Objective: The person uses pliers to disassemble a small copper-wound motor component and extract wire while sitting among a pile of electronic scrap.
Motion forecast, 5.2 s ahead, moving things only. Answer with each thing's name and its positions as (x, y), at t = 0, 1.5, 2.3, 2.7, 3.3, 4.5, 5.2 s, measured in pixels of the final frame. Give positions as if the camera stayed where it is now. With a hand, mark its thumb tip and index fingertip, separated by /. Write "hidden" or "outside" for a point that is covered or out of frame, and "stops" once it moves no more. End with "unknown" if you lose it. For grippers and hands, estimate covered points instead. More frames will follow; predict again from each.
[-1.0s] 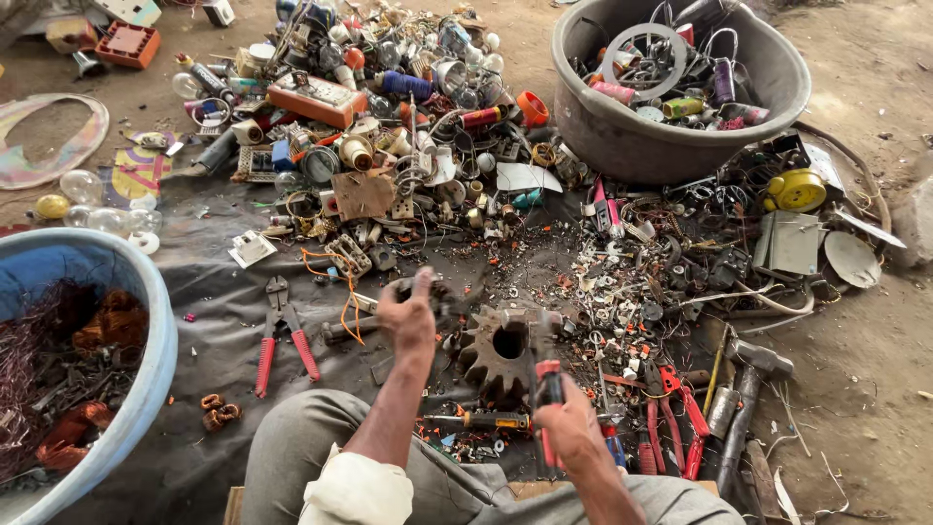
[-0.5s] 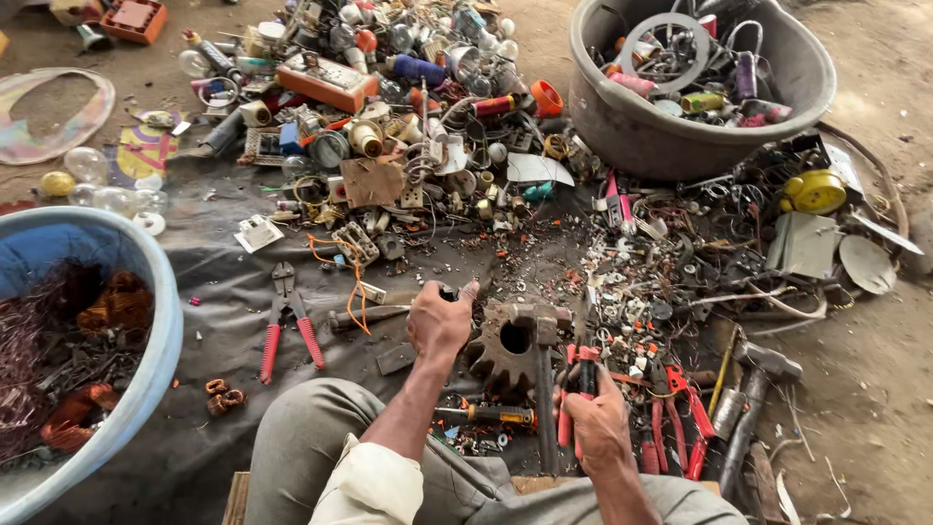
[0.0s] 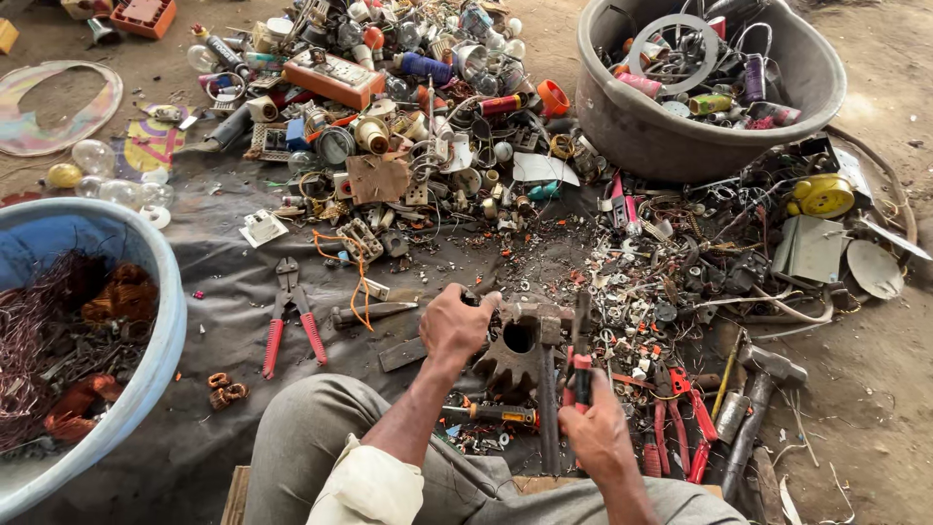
red and black handled pliers: (579, 362) (535, 370) (552, 371) (541, 379) (564, 367) (604, 356) (610, 369)
small black motor component: (472, 306) (494, 322) (479, 311) (441, 292) (436, 289) (485, 346) (456, 298)
left hand: (496, 297)/(466, 299) (512, 300)/(491, 306) (506, 305)/(482, 308) (458, 268)/(436, 277) (440, 260)/(434, 280) (510, 315)/(508, 323) (481, 289)/(456, 294)
right hand: (567, 412)/(567, 390) (541, 419)/(534, 389) (551, 410)/(545, 392) (546, 422)/(535, 404) (554, 412)/(551, 394) (580, 386)/(588, 364) (583, 394)/(592, 371)

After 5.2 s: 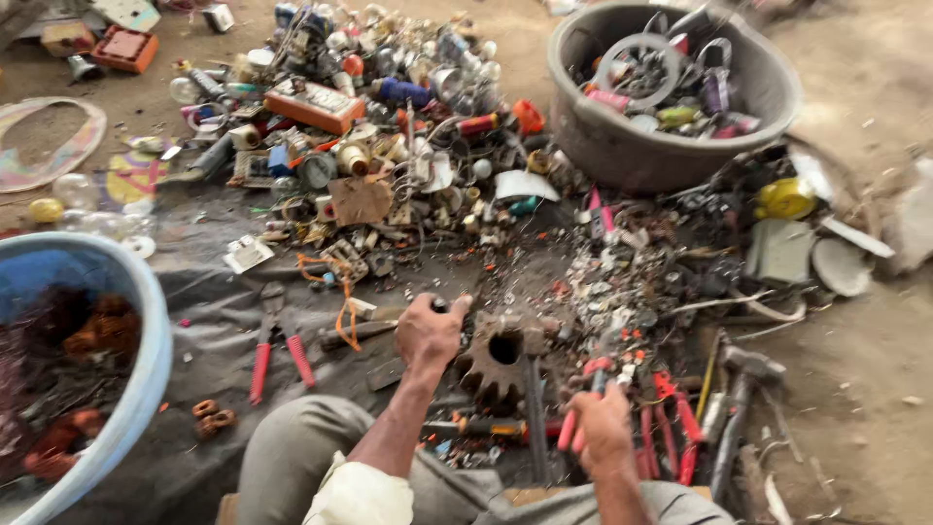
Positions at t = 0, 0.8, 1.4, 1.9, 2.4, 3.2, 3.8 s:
red and black handled pliers: (595, 376) (502, 385) (506, 386) (508, 388) (535, 385) (554, 355) (575, 352)
small black motor component: (442, 312) (455, 317) (461, 318) (437, 309) (431, 303) (458, 319) (463, 324)
left hand: (465, 302)/(442, 309) (473, 300)/(451, 308) (482, 306)/(457, 308) (458, 291)/(439, 303) (448, 282)/(436, 302) (483, 313)/(459, 315) (485, 319)/(460, 317)
right hand: (569, 402)/(577, 380) (503, 433)/(495, 408) (506, 429)/(506, 412) (514, 436)/(506, 410) (528, 432)/(525, 405) (538, 394)/(541, 373) (557, 383)/(568, 354)

